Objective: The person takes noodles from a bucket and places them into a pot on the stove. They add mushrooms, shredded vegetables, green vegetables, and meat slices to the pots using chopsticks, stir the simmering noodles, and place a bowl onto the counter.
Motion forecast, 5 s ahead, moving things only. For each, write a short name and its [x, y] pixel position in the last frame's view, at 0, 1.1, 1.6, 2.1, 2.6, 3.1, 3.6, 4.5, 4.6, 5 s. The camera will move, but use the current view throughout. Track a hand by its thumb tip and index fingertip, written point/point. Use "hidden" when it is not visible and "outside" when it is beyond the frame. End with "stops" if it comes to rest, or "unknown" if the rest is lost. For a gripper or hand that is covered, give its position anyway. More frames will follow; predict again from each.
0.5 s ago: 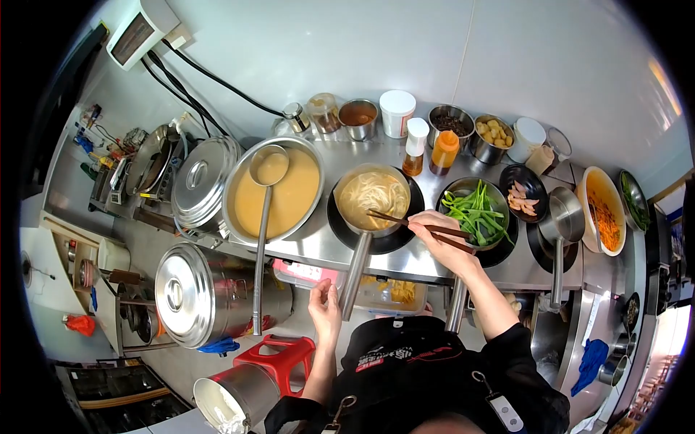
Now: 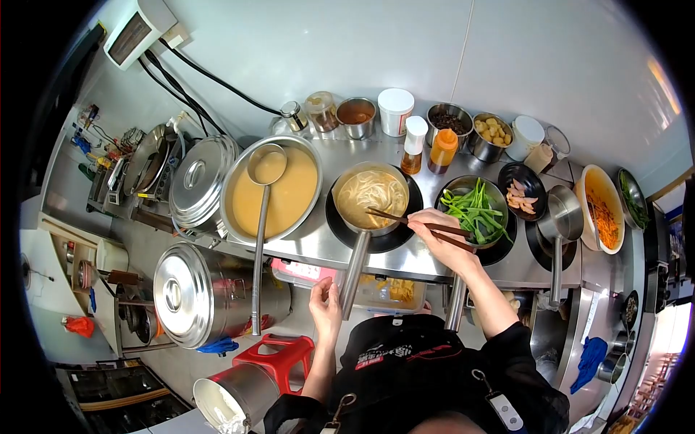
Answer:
long brown wooden chopsticks: [421, 227] [443, 217] [474, 245] [582, 271] [585, 281] [590, 271] [550, 253] [421, 206] [419, 206] [428, 214]
black bowl: [522, 192] [522, 192] [522, 192] [522, 192] [520, 192] [528, 183] [447, 210] [347, 169] [349, 169] [360, 161]
pink meat slices: [520, 199] [520, 199] [520, 199] [520, 199] [518, 197] [525, 187] [442, 212] [347, 179] [348, 181] [360, 198]
left hand: [333, 286]/[330, 280] [331, 284]/[329, 279] [331, 275]/[323, 267] [458, 220]/[458, 214] [502, 172]/[495, 166] [509, 167]/[503, 167] [407, 205]/[399, 211] [314, 174]/[311, 173] [318, 173]/[314, 172] [331, 173]/[330, 163]
right hand: [412, 226]/[413, 223] [440, 216]/[440, 212] [474, 244]/[469, 240] [597, 280]/[587, 270] [591, 283]/[587, 278] [603, 288]/[601, 279] [573, 264]/[566, 256] [432, 209]/[429, 206] [431, 210]/[428, 206] [438, 216]/[435, 213]

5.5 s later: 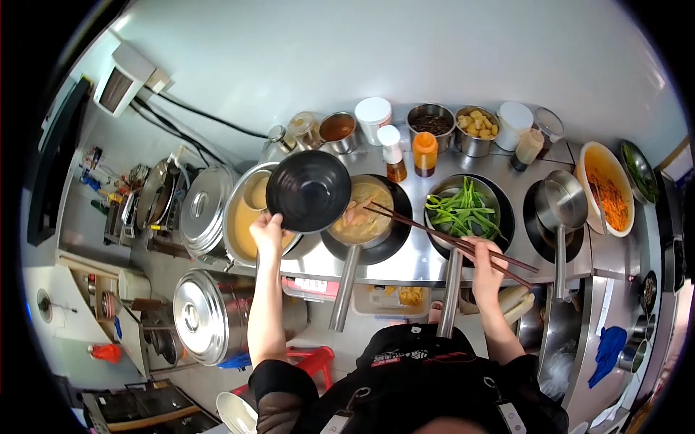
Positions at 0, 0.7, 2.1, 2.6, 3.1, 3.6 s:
long brown wooden chopsticks: [454, 241] [616, 327] outside outside [642, 332] [553, 285]
black bowl: [308, 191] [574, 244] [615, 363] stops
left hand: [278, 214]/[279, 219] [548, 225]/[548, 228] [634, 363]/[635, 360] [641, 360]/[642, 355] [513, 354]/[513, 350] [445, 365]/[448, 360]
right hand: [480, 244]/[470, 243] [615, 381]/[614, 370] outside outside [631, 384]/[631, 378] [598, 314]/[591, 308]

